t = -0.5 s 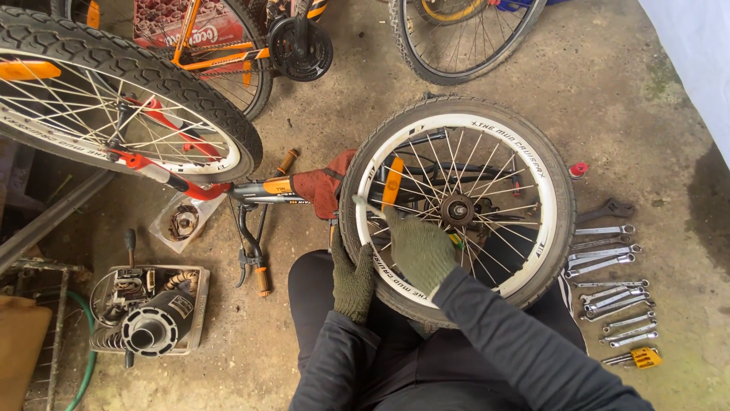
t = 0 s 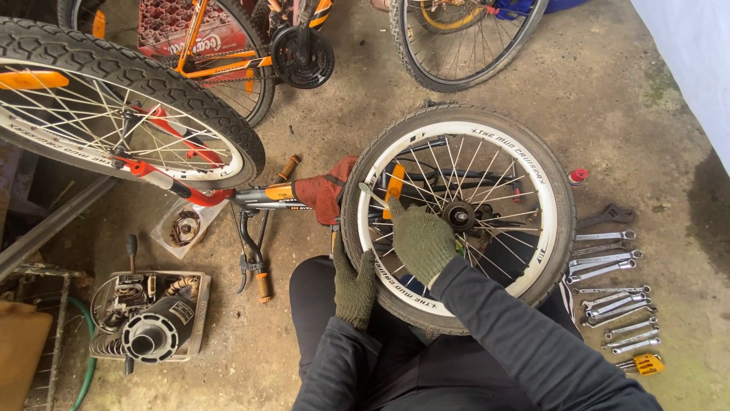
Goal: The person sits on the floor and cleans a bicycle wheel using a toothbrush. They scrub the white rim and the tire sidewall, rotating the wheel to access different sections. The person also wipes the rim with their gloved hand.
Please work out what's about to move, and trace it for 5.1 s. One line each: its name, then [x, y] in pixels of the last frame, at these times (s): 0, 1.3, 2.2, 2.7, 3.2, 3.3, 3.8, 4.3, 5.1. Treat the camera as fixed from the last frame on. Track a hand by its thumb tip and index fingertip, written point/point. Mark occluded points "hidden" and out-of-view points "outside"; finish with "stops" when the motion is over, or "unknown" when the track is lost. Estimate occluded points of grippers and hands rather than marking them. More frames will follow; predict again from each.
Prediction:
small bicycle wheel with white rim and bare hub: [459, 218] [451, 223] [443, 223] [444, 224] [430, 224] [433, 224] [432, 226] [432, 229] [410, 224]
green and white toothbrush: [378, 198] [453, 142] [594, 215] [577, 203] [579, 201] [581, 204] [561, 199] [473, 217] [433, 245]
left hand: [374, 248]/[335, 233] [377, 252]/[373, 215] [376, 250]/[325, 227] [379, 237]/[331, 223] [362, 250]/[312, 239] [363, 252]/[314, 239] [358, 258]/[311, 243] [359, 262]/[322, 236] [364, 279]/[354, 243]
right hand: [401, 223]/[396, 191] [469, 158]/[478, 165] [565, 229]/[566, 248] [538, 221]/[545, 225] [530, 226]/[535, 224] [544, 234]/[538, 224] [554, 228]/[561, 223] [480, 250]/[483, 236] [448, 272]/[450, 258]

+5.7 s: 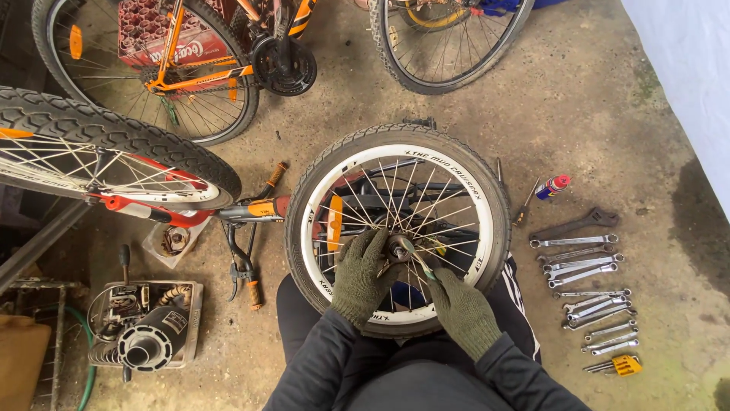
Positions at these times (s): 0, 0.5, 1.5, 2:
green and white toothbrush: [420, 259] [418, 259] [437, 255] [351, 280]
left hand: [401, 269]/[386, 231] [402, 270]/[384, 231] [408, 304]/[401, 281] [370, 284]/[380, 279]
right hand: [433, 288]/[437, 277] [429, 287]/[431, 276] [438, 286]/[435, 273] [421, 285]/[420, 274]

